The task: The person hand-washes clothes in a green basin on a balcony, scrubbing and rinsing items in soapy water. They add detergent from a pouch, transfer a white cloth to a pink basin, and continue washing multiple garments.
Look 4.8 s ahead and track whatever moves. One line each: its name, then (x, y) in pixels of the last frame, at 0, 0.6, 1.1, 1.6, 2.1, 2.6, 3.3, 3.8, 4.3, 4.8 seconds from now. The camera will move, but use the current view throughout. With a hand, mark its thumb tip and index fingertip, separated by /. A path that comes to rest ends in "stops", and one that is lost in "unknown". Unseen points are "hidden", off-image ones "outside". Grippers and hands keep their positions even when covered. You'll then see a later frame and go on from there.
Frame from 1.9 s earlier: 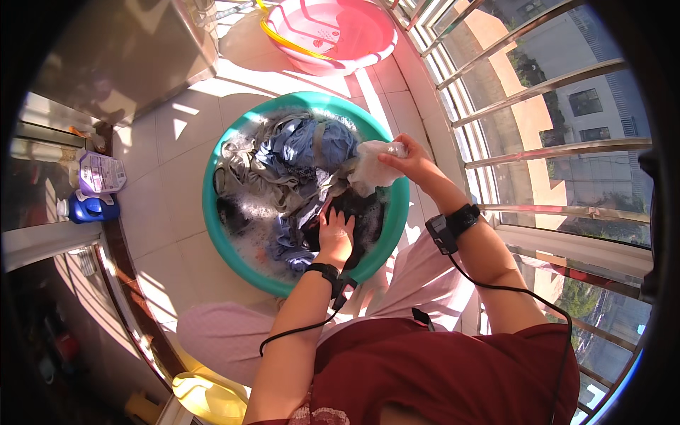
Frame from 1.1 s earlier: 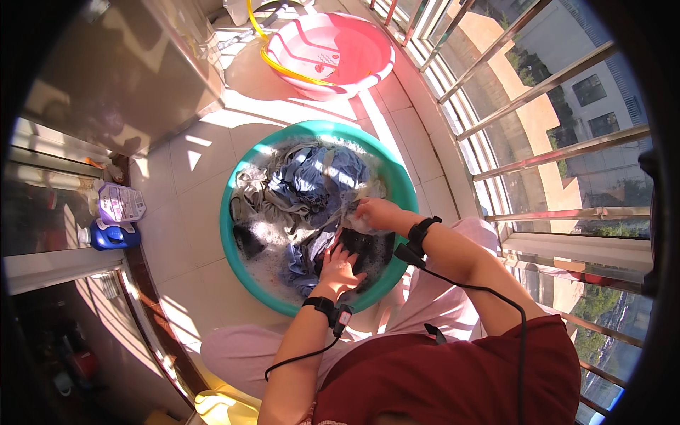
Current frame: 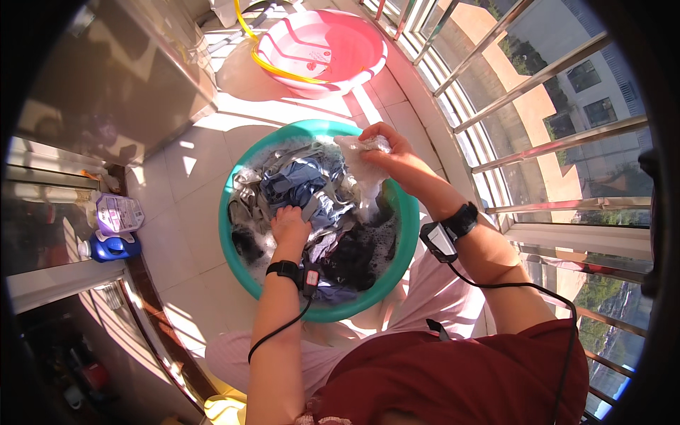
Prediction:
small white cloth: (364, 165) (361, 202) (365, 180) (359, 130) (359, 210) (366, 180) (352, 194) (356, 194) (356, 199) (355, 200)
left hand: (309, 225)/(299, 216) (328, 226)/(339, 204) (325, 227)/(330, 218) (330, 176)/(331, 170) (353, 224)/(354, 217) (361, 184)/(363, 166) (352, 218)/(352, 221) (359, 203)/(375, 205) (346, 198)/(357, 194) (340, 211)/(355, 207)
right hand: (365, 155)/(361, 142) (368, 217)/(361, 207) (372, 178)/(366, 168) (392, 140)/(388, 125) (374, 225)/(366, 218) (369, 191)/(359, 165) (372, 218)/(370, 203) (365, 221)/(374, 225) (370, 185)/(376, 189) (360, 214)/(359, 194)

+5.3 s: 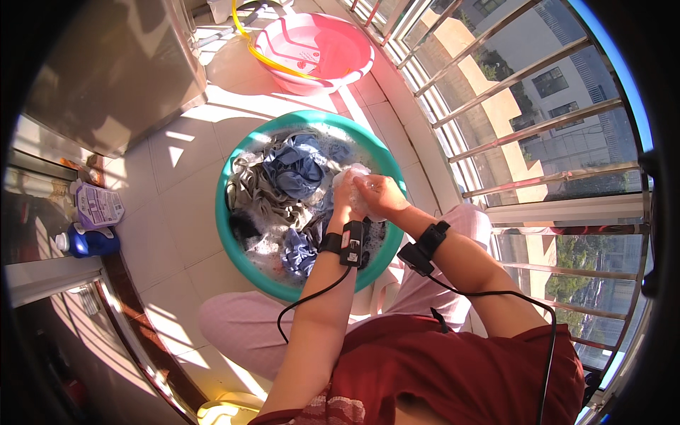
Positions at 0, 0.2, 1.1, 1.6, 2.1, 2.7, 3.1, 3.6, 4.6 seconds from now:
small white cloth: (352, 178) (363, 188) (340, 190) (350, 183) (338, 197) (350, 193) (343, 189) (351, 202) (346, 201)
left hand: (350, 170)/(360, 170) (346, 164)/(352, 168) (344, 206)/(340, 210) (345, 181)/(350, 175) (332, 195)/(340, 193) (339, 181)/(349, 183) (329, 193)/(341, 193) (335, 185)/(350, 189) (332, 193)/(342, 192)
right hand: (356, 181)/(361, 188) (369, 169)/(369, 176) (346, 202)/(349, 184) (359, 200)/(356, 196) (354, 210)/(345, 192) (353, 196)/(350, 191) (353, 203)/(348, 180) (353, 214)/(352, 197) (350, 205)/(350, 201)

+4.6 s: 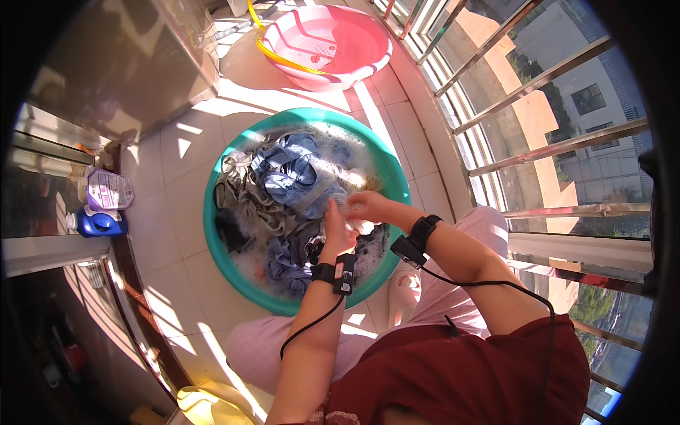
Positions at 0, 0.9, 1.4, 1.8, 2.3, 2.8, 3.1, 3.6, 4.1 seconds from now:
small white cloth: (345, 209) (361, 194) (349, 199) (340, 197) (342, 199) (338, 201) (335, 206) (352, 186) (363, 159)
left hand: (331, 200)/(344, 199) (336, 205)/(328, 210) (340, 193)/(358, 192) (331, 197)/(319, 197) (320, 195)/(316, 190) (301, 203)/(304, 192) (324, 224)/(320, 203) (324, 192)/(326, 186) (323, 127)/(333, 121)
right hand: (347, 215)/(350, 210) (353, 209)/(350, 194) (348, 218)/(353, 219) (369, 191)/(359, 175) (367, 195)/(360, 183) (370, 191)/(373, 180) (357, 212)/(346, 206) (378, 174)/(371, 168) (378, 150)/(361, 120)

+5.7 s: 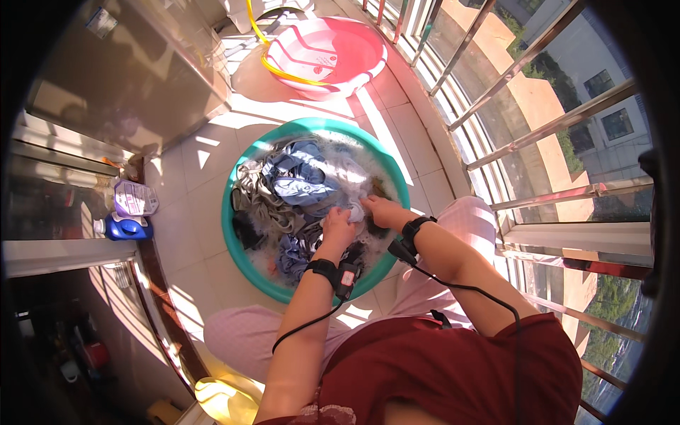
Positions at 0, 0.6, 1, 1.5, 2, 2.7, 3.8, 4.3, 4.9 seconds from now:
small white cloth: (355, 208) (357, 152) (333, 181) (361, 198) (350, 204) (357, 204) (362, 198) (359, 198) (340, 213)
left hand: (353, 218)/(348, 210) (349, 153)/(356, 127) (310, 184)/(308, 175) (325, 244)/(320, 229) (324, 231)/(324, 225) (324, 222)/(329, 220) (337, 202)/(345, 197) (337, 216)/(335, 216) (334, 201)/(346, 203)
right hand: (370, 215)/(361, 201) (359, 194)/(342, 149) (359, 187)/(350, 163) (372, 207)/(366, 204) (367, 202)/(352, 187) (368, 212)/(357, 204) (376, 186)/(383, 179) (365, 220)/(363, 203) (332, 226)/(341, 220)

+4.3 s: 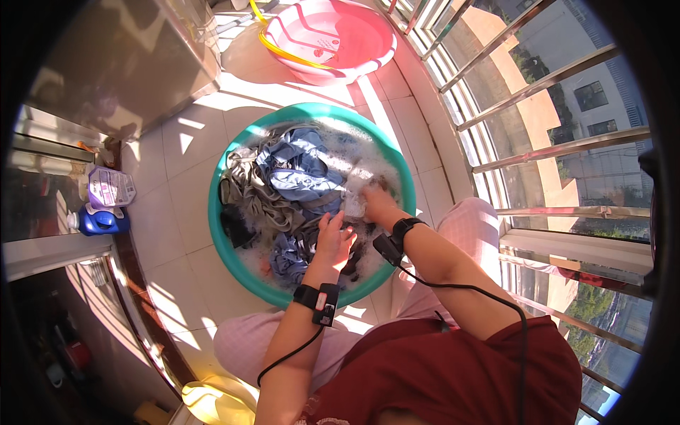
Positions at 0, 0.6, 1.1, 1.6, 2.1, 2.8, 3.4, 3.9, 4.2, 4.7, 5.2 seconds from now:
small white cloth: (357, 193) (345, 213) (357, 207) (355, 220) (334, 215) (312, 212) (304, 212) (302, 211) (314, 210) (348, 207) (427, 200)
left hand: (337, 213)/(333, 212) (338, 199)/(349, 201) (341, 212)/(329, 205) (330, 205)/(350, 207) (316, 203)/(320, 191) (277, 206)/(313, 192) (301, 208)/(317, 203) (295, 212)/(306, 205) (297, 215)/(311, 206) (304, 237)/(324, 227) (420, 177)/(349, 186)
right hand: (362, 217)/(360, 199) (341, 230)/(346, 221) (372, 201)/(367, 192) (358, 229)/(352, 216) (350, 192)/(349, 183) (301, 241)/(295, 207) (291, 215)/(297, 209) (288, 212)/(297, 214) (284, 210)/(296, 214) (300, 229)/(319, 235) (465, 188)/(432, 170)

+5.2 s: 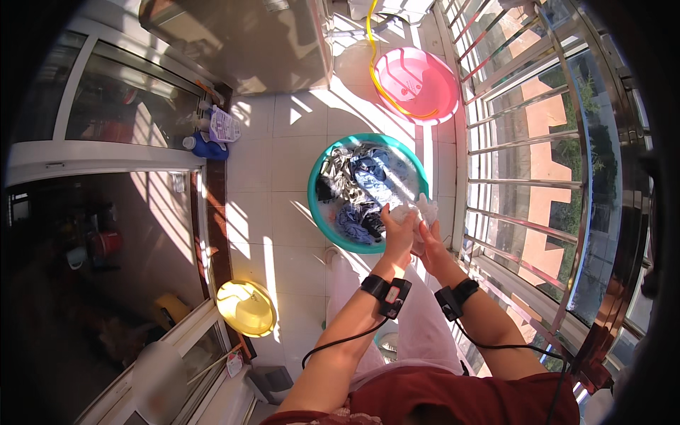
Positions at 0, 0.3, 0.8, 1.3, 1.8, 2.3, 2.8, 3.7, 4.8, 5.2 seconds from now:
small white cloth: (415, 219) (442, 214) (436, 213) (408, 258) (405, 194) (403, 182) (371, 190) (414, 173) (439, 152) (428, 158)
yellow hose: (379, 88) (379, 88) (379, 88) (379, 88) (379, 88) (379, 88) (374, 57) (366, 25) (369, 5) (374, 17)
left hand: (414, 213)/(396, 205) (450, 213)/(449, 210) (270, 157)/(289, 149) (331, 36)/(337, 44) (378, 45)/(377, 49) (382, 77)/(380, 78) (363, 81)/(369, 79) (402, 56)/(397, 52) outside (403, 4)/(397, 5)
right hand: (423, 220)/(424, 210) (458, 218)/(436, 209) (457, 204)/(441, 196) (423, 252)/(417, 245) (420, 193)/(414, 192) (414, 186)/(407, 182) (380, 194)/(374, 190) (425, 178)/(418, 174) (452, 152)/(442, 153) (443, 159)/(431, 161)

